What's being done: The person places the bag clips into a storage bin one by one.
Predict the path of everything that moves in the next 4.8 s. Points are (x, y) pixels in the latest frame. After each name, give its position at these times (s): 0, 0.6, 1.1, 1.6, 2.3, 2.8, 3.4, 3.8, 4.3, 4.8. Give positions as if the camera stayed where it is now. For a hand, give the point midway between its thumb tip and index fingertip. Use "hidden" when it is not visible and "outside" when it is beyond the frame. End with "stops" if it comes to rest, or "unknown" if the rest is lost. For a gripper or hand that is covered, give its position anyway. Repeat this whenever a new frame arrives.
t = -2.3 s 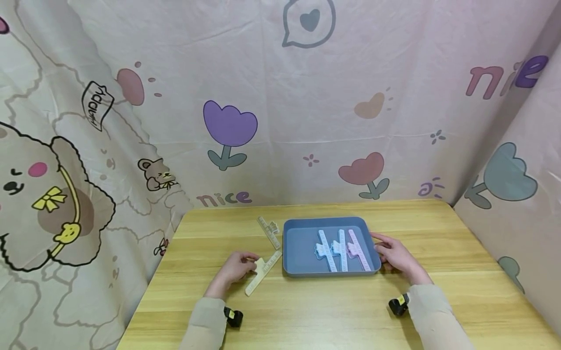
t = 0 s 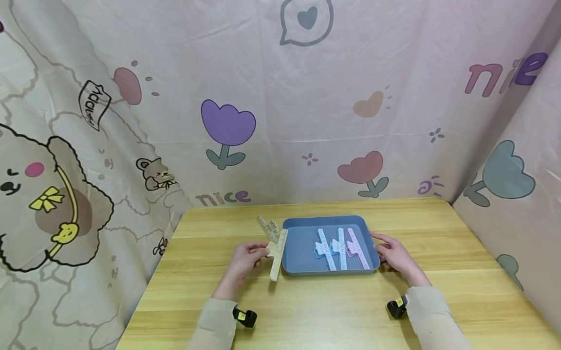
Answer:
translucent yellow bag clip: (277, 254) (290, 249) (300, 242) (302, 242) (306, 244) (308, 246) stops
left hand: (262, 250) (276, 246) (286, 239) (289, 240) (294, 242) (296, 243) (298, 249) (288, 243) (271, 239) (274, 241)

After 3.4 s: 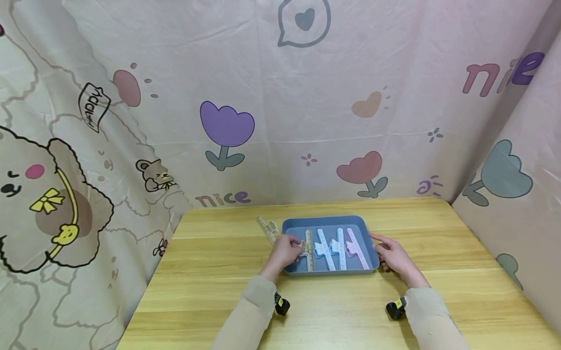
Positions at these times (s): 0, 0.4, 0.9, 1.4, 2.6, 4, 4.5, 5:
translucent yellow bag clip: (268, 230) (268, 230) (268, 230) (268, 228) (252, 241) (253, 249) stops
left hand: (297, 249) (287, 243) (271, 239) (273, 242) (241, 249) stops

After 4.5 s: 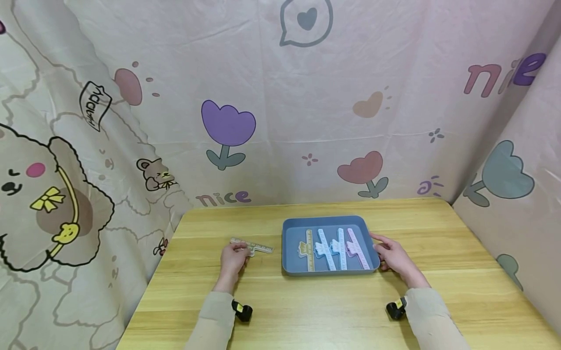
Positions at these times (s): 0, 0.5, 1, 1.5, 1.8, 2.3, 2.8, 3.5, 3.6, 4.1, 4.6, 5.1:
translucent yellow bag clip: (252, 247) (251, 248) (256, 249) (259, 247) (263, 247) (271, 248) (279, 248) (290, 244) (291, 243) (294, 246) stops
left hand: (242, 251) (242, 252) (241, 249) (244, 247) (247, 247) (255, 246) (263, 245) (277, 242) (278, 241) (281, 242) stops

